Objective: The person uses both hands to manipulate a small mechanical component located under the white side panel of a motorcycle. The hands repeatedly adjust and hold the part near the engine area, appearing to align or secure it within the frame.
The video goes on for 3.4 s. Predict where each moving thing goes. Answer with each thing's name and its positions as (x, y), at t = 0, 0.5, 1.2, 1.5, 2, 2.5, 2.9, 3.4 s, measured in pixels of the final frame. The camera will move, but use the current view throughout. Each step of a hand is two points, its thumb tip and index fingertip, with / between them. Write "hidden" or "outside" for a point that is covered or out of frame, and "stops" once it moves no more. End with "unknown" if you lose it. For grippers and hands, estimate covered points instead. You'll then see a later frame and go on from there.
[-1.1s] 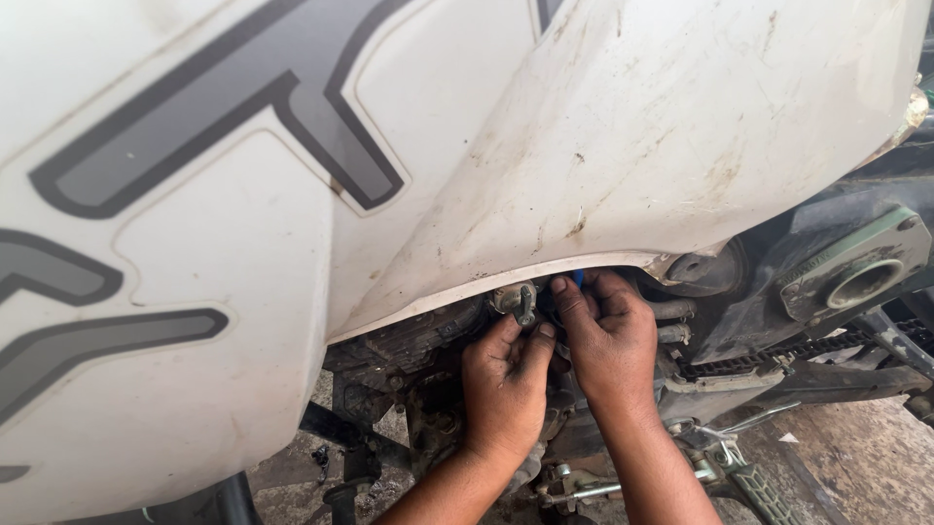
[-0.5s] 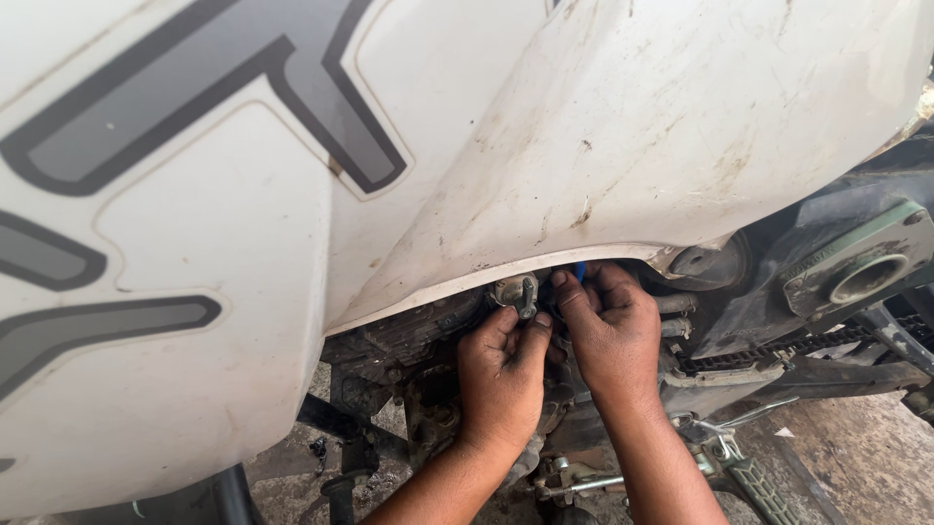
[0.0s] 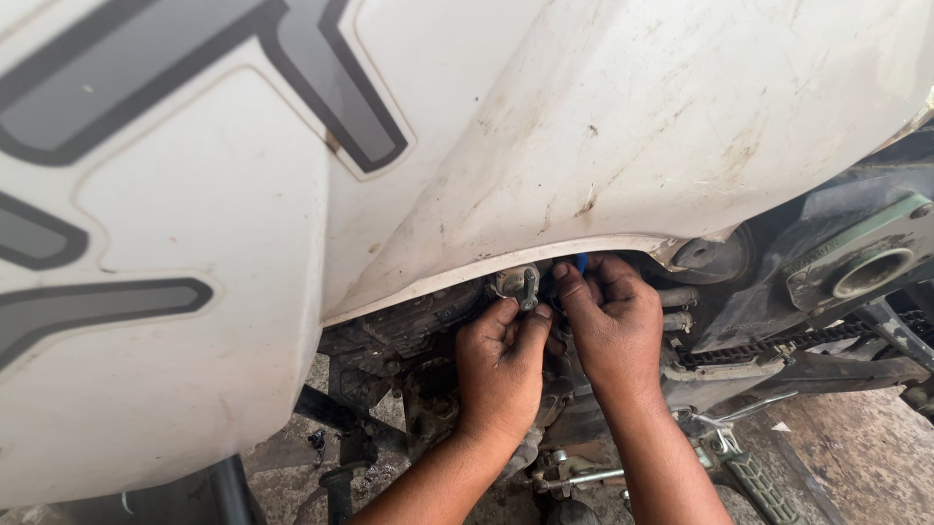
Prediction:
right hand: (563, 268)/(567, 284) (561, 268)/(563, 278) (560, 269)/(562, 278) (560, 266)/(562, 279) (560, 268)/(578, 297) (565, 267)/(567, 280) (570, 262)/(571, 262) (566, 265)/(569, 260)

